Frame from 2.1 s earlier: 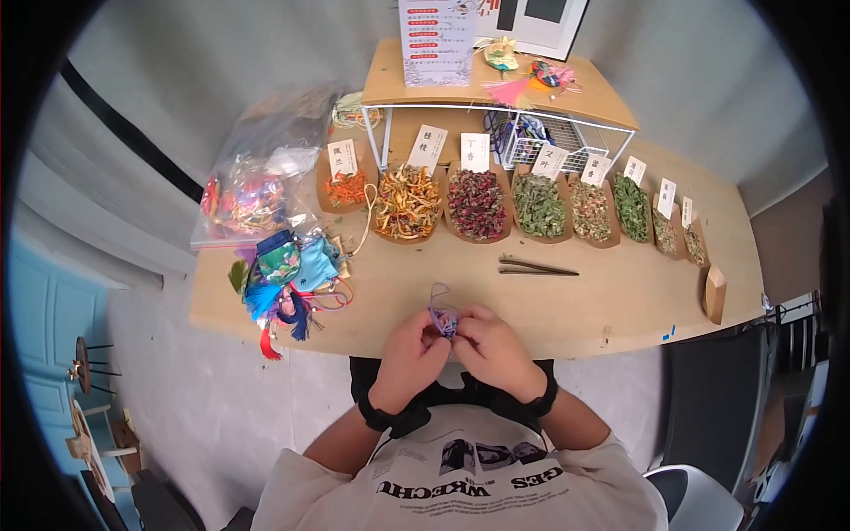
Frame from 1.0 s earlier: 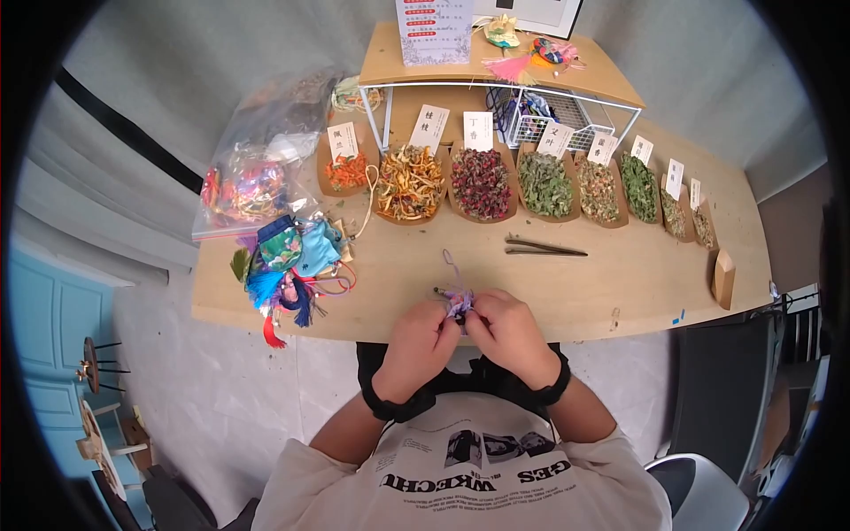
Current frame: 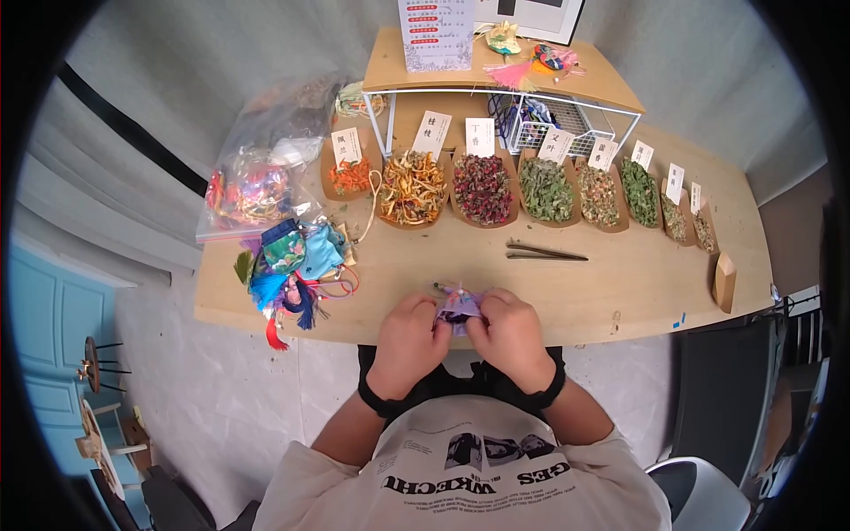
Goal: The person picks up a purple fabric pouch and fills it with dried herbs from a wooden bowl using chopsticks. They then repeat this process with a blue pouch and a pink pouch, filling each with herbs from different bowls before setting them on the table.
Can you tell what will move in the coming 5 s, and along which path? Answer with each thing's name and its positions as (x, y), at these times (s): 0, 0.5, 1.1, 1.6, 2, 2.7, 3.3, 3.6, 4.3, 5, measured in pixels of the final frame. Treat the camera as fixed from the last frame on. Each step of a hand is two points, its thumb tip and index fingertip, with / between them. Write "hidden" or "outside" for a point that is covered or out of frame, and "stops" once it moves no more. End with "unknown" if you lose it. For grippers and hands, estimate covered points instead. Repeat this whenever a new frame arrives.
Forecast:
purple fabric pouch with tassel: (458, 309) (463, 312) (477, 313) (471, 315) (458, 273) (486, 176) (503, 174) stops
left hand: (439, 321)/(432, 321) (450, 325)/(443, 315) (405, 301)/(395, 283) (487, 346)/(469, 279) (482, 299)/(478, 264) (478, 197)/(463, 172) (479, 173)/(487, 156) (486, 158)/(491, 150) stops
right hand: (475, 318)/(482, 314) (475, 324)/(483, 322) (503, 309)/(508, 313) (491, 302)/(493, 312) (520, 292)/(510, 306) (540, 306)/(535, 316) (536, 312)/(531, 320) (535, 314)/(531, 322) stops

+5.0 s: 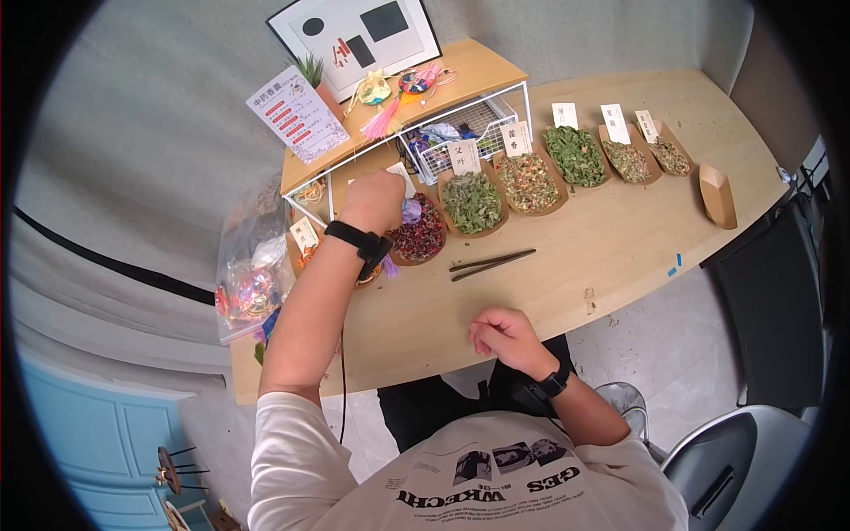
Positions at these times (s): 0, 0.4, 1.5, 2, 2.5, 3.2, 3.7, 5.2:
purple fabric pouch with tassel: (410, 210) (411, 211) (364, 326) (376, 297) (404, 229) (403, 211) stops
left hand: (386, 211)/(390, 200) (384, 213)/(387, 202) (398, 334)/(347, 304) (396, 303)/(364, 284) (384, 233)/(383, 216) (384, 223)/(388, 202) (398, 228)/(394, 198) (388, 186)/(387, 183)

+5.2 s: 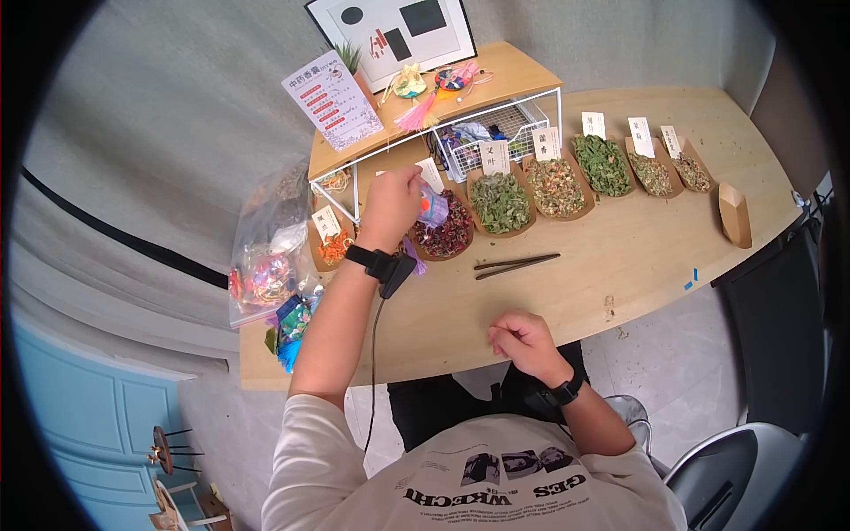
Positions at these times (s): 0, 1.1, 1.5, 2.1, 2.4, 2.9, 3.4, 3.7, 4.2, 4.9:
purple fabric pouch with tassel: (432, 207) (430, 209) (428, 212) (399, 237) (401, 291) (419, 346) (434, 342) (431, 337) (428, 329) (426, 327)
dark wooden tongs (chopsticks): (517, 263) (517, 263) (517, 263) (517, 263) (517, 263) (517, 263) (517, 263) (514, 263) (521, 293) (531, 309)
left hand: (421, 179)/(419, 176) (422, 176)/(405, 194) (416, 187)/(401, 198) (384, 236)/(371, 247) (402, 313)/(392, 279) (422, 346)/(420, 326) (439, 344)/(435, 325) (431, 338)/(425, 324) (428, 335)/(423, 319) (427, 332)/(423, 320)
right hand: (497, 333)/(494, 340) (495, 333)/(495, 341) (495, 333)/(494, 341) (494, 335)/(491, 341) (480, 339)/(477, 338) (444, 343)/(439, 333) (463, 326)/(454, 316) (529, 268)/(524, 253) (522, 303)/(523, 297) (516, 312)/(514, 308)

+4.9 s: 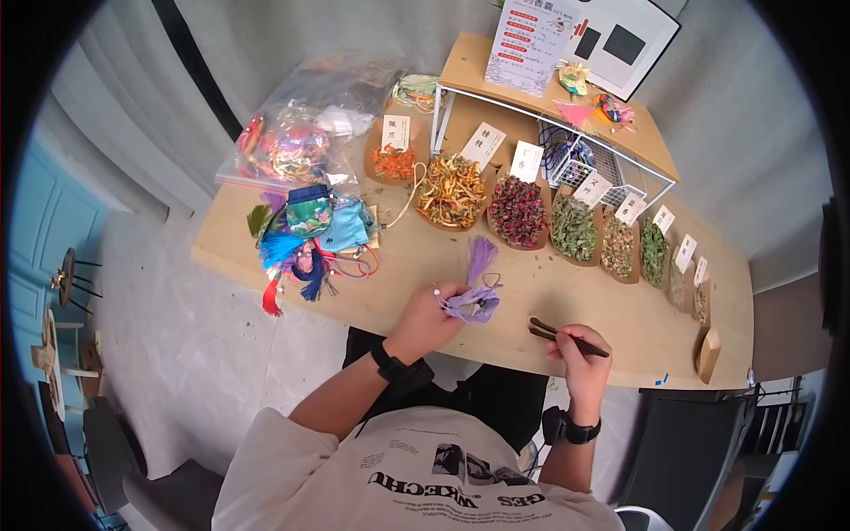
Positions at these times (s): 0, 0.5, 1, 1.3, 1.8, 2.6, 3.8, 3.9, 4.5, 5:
purple fabric pouch with tassel: (473, 304) (475, 307) (478, 318) (478, 318) (478, 312) (444, 267) (463, 307) (463, 307) (476, 319) (477, 325)
dark wooden tongs (chopsticks): (570, 339) (539, 350) (522, 350) (517, 349) (515, 347) (574, 272) (572, 307) stops
left hand: (471, 310)/(472, 295) (470, 312)/(471, 298) (469, 314)/(469, 304) (469, 313)/(469, 303) (465, 315)/(473, 298) (454, 282)/(450, 274) (470, 314)/(471, 275) (469, 314)/(472, 278) (475, 326)/(485, 292) (469, 326)/(484, 289)
right hand: (563, 336)/(562, 331) (532, 357)/(539, 343) (509, 348)/(519, 342) (501, 343)/(512, 338) (503, 339)/(512, 336) (559, 272)/(566, 272) (591, 333)/(599, 320) (563, 341)/(563, 329) (464, 342)/(457, 341) (486, 336)/(480, 341)

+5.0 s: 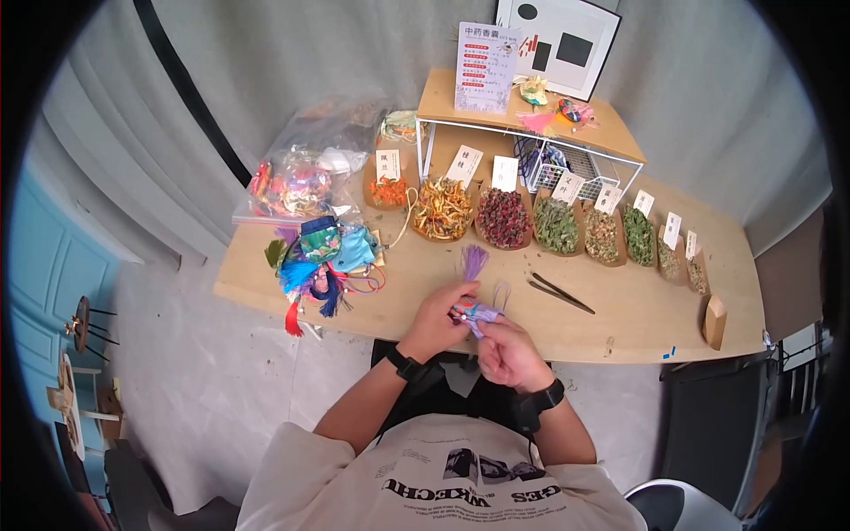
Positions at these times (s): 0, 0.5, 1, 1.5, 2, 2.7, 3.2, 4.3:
purple fabric pouch with tassel: (475, 317) (474, 313) (487, 305) (482, 307) (492, 305) (465, 298) stops
left hand: (470, 320)/(477, 285) (467, 320)/(473, 286) (476, 316)/(482, 300) (471, 306)/(477, 302) (478, 307)/(471, 304) (513, 352)/(498, 349) (505, 347)/(500, 347) (505, 348)/(498, 347)
right hand: (483, 324)/(479, 329) (488, 319)/(470, 324) (490, 317)/(496, 306) (490, 314)/(496, 301) (523, 301)/(527, 302) (495, 293)/(497, 304) stops

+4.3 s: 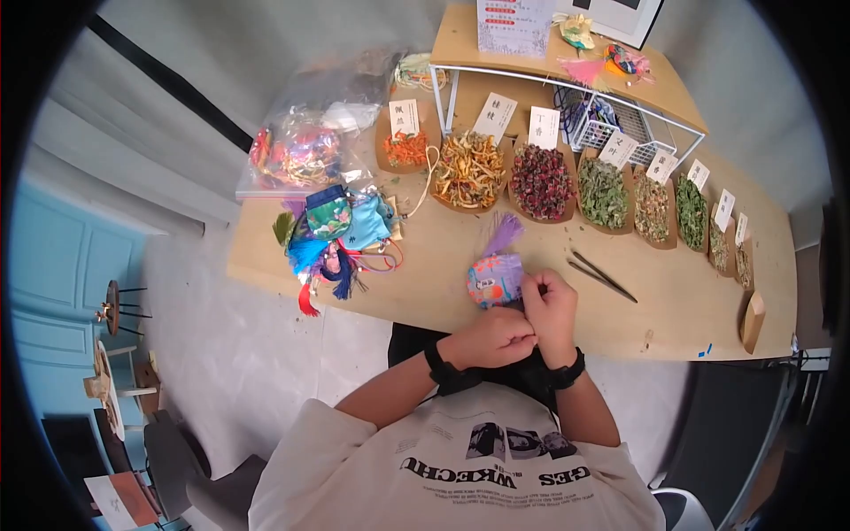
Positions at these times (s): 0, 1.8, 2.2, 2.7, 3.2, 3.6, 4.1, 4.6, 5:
purple fabric pouch with tassel: (494, 280) (494, 280) (494, 280) (494, 280) (494, 280) (494, 280) (498, 285) (478, 289) (471, 300)
left hand: (535, 345)/(528, 343) (532, 345)/(530, 342) (536, 345)/(519, 342) (534, 345)/(523, 345) (532, 342)/(521, 343) (528, 337)/(508, 342) (499, 304)/(486, 253) (495, 310)/(474, 258) (491, 310)/(464, 258)
right hand: (527, 277)/(531, 288) (528, 275)/(532, 288) (528, 276)/(531, 288) (528, 277)/(531, 288) (528, 278)/(532, 289) (523, 280)/(533, 285) (512, 300)/(517, 296) (480, 335)/(478, 327) (488, 338)/(496, 325)

